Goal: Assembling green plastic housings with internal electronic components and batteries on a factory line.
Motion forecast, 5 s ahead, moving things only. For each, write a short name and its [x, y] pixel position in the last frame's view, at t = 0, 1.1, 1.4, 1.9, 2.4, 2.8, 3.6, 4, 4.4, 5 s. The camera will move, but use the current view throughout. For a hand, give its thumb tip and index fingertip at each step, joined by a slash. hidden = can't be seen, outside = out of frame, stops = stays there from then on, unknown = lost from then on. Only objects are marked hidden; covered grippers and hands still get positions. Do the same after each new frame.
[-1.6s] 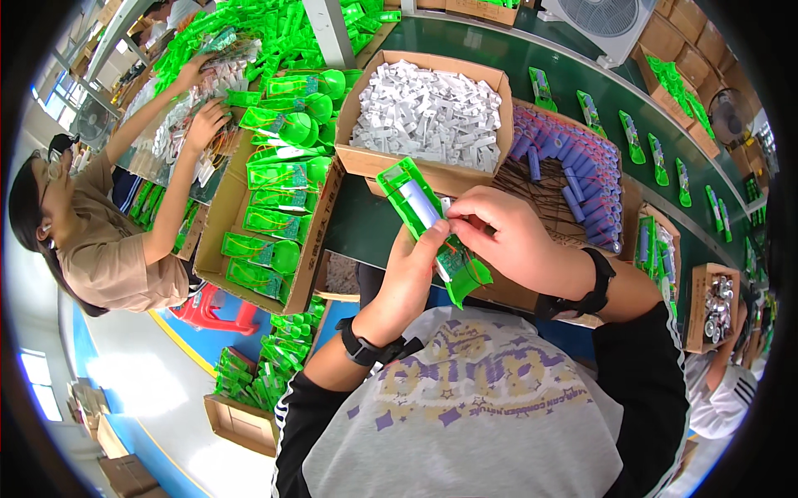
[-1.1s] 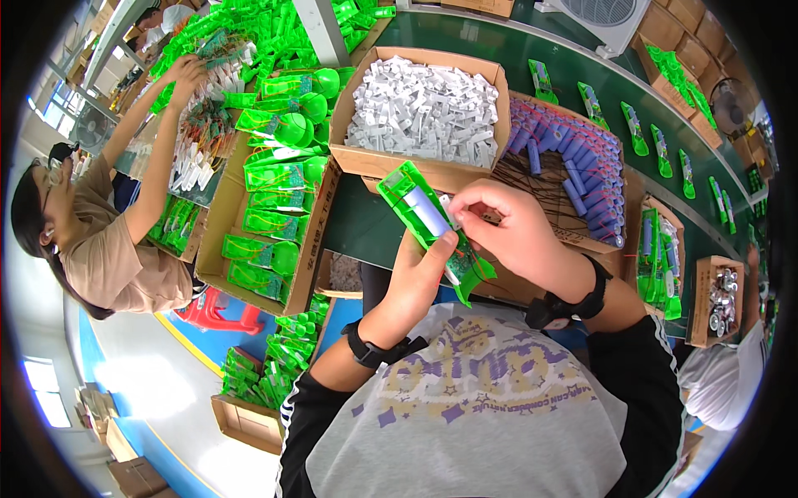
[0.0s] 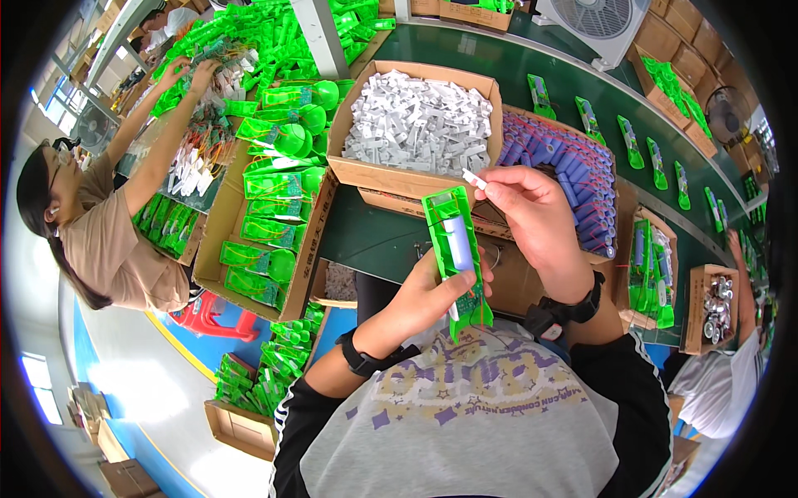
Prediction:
green plastic housing with battery: [458, 259] [465, 265] [463, 265] [452, 258] [456, 231] [533, 52] [507, 85] stops
green plastic housing with battery: hidden hidden hidden hidden hidden hidden [638, 255] [638, 262] [663, 266] [417, 252]
small white plastic piece: [475, 181] [454, 197] [451, 198] [435, 189] [425, 163] hidden hidden hidden hidden hidden
left hand: [474, 273]/[480, 250] [478, 273]/[487, 254] [478, 273]/[489, 259] [462, 264]/[478, 250] [440, 240]/[459, 205] [412, 249]/[404, 230] [398, 245]/[397, 230] [401, 240]/[405, 228] [444, 267]/[455, 261] [412, 236]/[431, 214]
right hand: [494, 188]/[482, 176] [479, 204]/[478, 196] [475, 208]/[472, 201] [487, 240]/[488, 229] [504, 280]/[519, 280] [548, 84]/[564, 100] [641, 106]/[635, 108] [640, 271]/[646, 283] [676, 260]/[676, 271] [470, 203]/[472, 207]

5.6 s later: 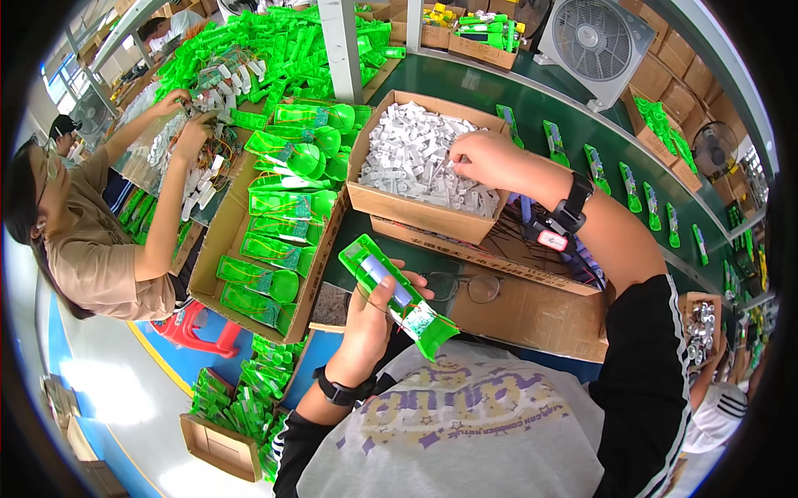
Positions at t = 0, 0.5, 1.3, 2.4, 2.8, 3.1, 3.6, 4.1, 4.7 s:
green plastic housing with battery: [398, 295] [394, 284] [389, 265] [437, 267] [456, 283] [459, 285] [463, 288] [445, 293] [562, 296]
small white plastic piece: hidden hidden [435, 174] [482, 211] [486, 206] [475, 203] [465, 210] [460, 234] [567, 249]
right hand: [459, 165]/[452, 162] [445, 173]/[437, 169] [444, 183]/[444, 180] [504, 221]/[483, 214] [509, 214]/[494, 203] [500, 218]/[494, 203] [491, 228]/[487, 213] [555, 250]/[549, 230] [536, 350]/[576, 306]

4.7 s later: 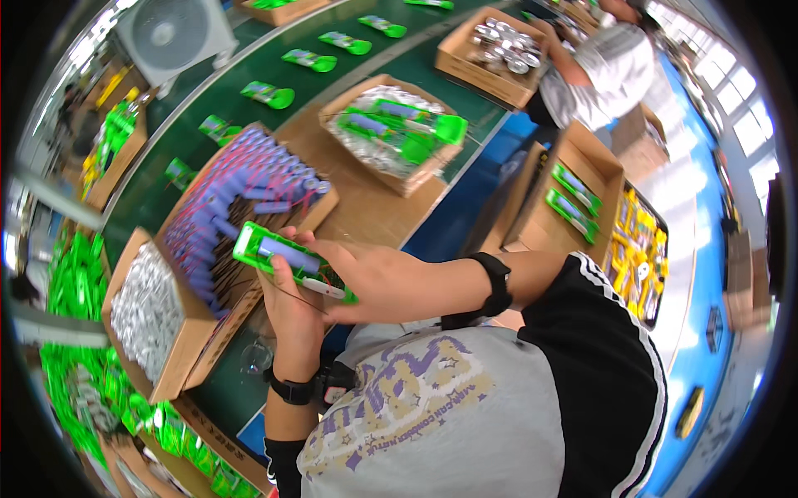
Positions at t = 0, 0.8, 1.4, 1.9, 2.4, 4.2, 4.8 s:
green plastic housing with battery: [295, 263] [557, 243] hidden hidden hidden hidden [557, 244]
green plastic housing with battery: [415, 118] [415, 118] [425, 97] [246, 365] [246, 408] [266, 338] [599, 183]
left hand: [273, 257]/[282, 233] [338, 283]/[333, 244] [321, 294]/[324, 273] [247, 370]/[235, 337] [237, 415]/[228, 393] [290, 340]/[278, 316] [335, 337]/[340, 310]
right hand: [338, 321]/[316, 248] [556, 233]/[565, 214] [452, 115]/[452, 88] [287, 366]/[249, 336] [175, 293]/[171, 295] [211, 312]/[213, 314] [586, 162]/[583, 158]

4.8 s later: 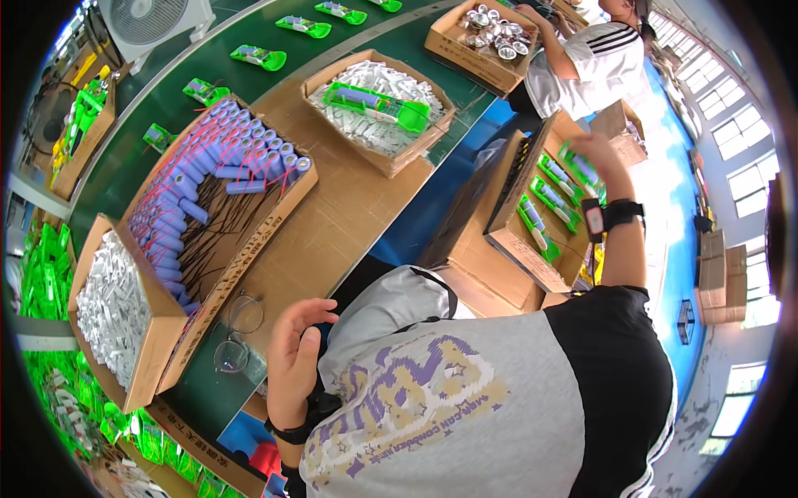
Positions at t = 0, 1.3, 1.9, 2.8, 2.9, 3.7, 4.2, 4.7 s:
green plastic housing with battery: [375, 106] [354, 101] [237, 248] [233, 437] [235, 439] [294, 475] [300, 451] [307, 439]
small white plastic piece: hidden hidden hidden hidden hidden [249, 445] [267, 443] [237, 415]
left hand: [315, 333]/[320, 304] [303, 312]/[308, 295] [270, 323]/[257, 288] [217, 423]/[213, 398] [216, 425]/[213, 400] [294, 445]/[258, 412] [310, 422]/[279, 399] [297, 418]/[278, 383]
right hand: [569, 148]/[566, 145] [375, 114]/[371, 88] [296, 244]/[267, 194] [131, 254]/[128, 251] [113, 261]/[110, 257] [257, 430]/[239, 440] [273, 429]/[257, 438] [243, 400]/[232, 394]

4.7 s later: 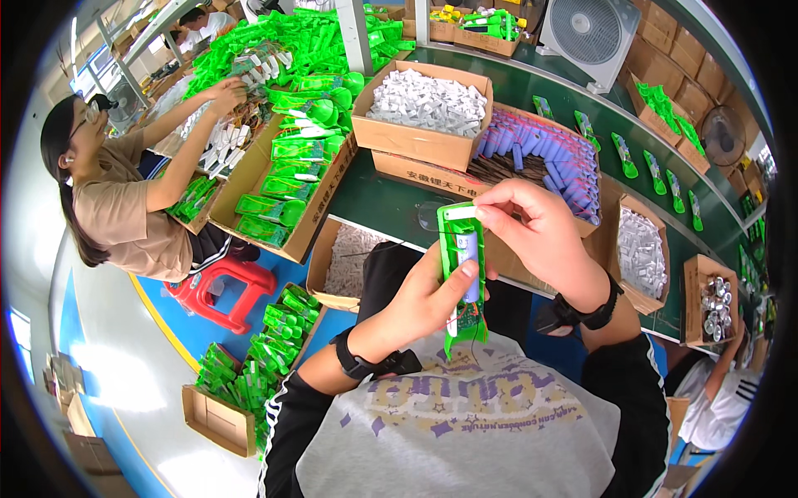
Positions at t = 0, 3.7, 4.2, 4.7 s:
green plastic housing with battery: [464, 274] [513, 93] stops
right hand: [484, 215]/[482, 206] [656, 139]/[666, 102] unknown

